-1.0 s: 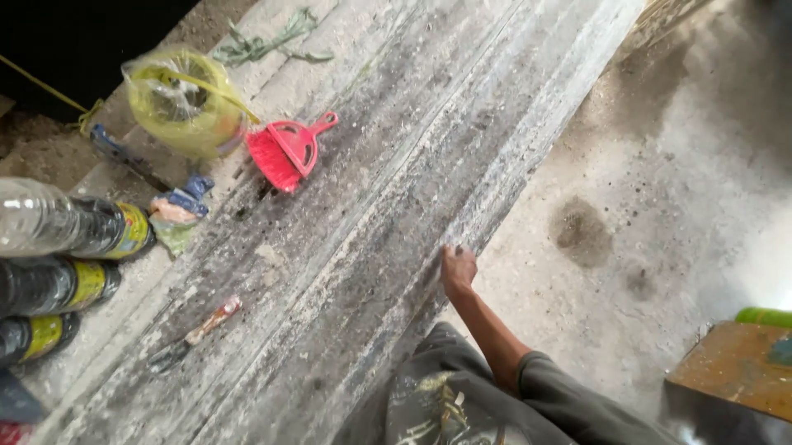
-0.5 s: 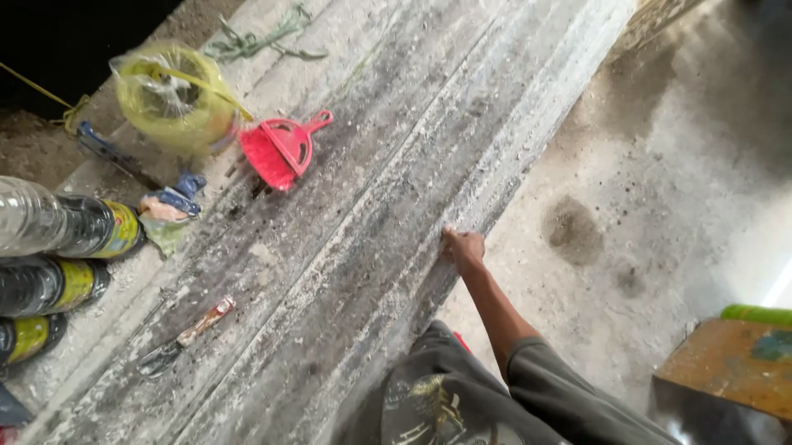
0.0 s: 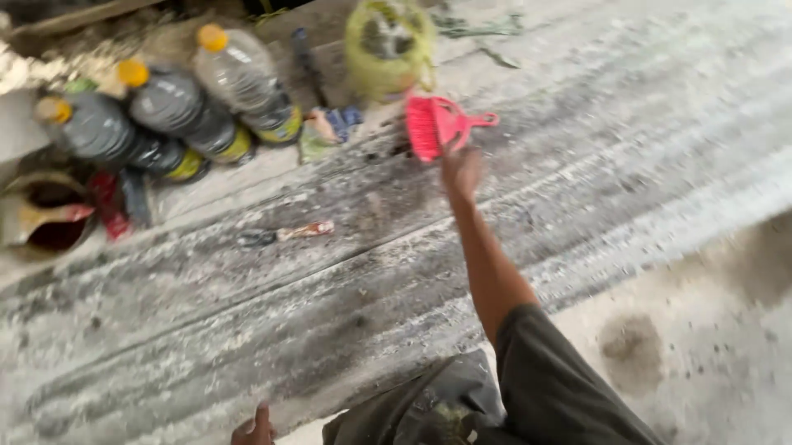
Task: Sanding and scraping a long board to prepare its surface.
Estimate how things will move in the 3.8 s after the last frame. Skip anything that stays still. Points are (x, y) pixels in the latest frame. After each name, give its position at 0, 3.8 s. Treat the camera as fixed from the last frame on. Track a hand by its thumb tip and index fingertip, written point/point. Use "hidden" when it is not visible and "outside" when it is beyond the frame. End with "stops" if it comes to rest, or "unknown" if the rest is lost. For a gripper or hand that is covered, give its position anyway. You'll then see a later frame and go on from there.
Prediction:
red plastic dustpan with brush: (439, 126) (732, 206)
right hand: (450, 140)/(460, 153) (705, 221)/(712, 210)

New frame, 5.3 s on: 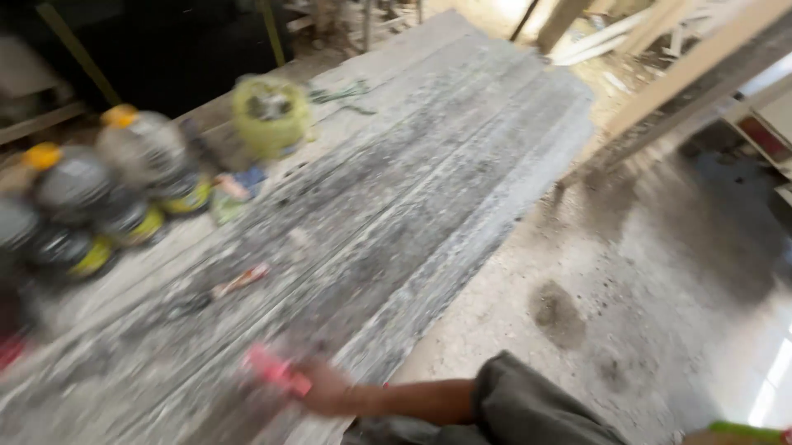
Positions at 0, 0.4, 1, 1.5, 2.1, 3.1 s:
red plastic dustpan with brush: (277, 370) (239, 425) outside outside outside outside
right hand: (286, 396)/(271, 379) outside/(242, 440) outside outside outside outside

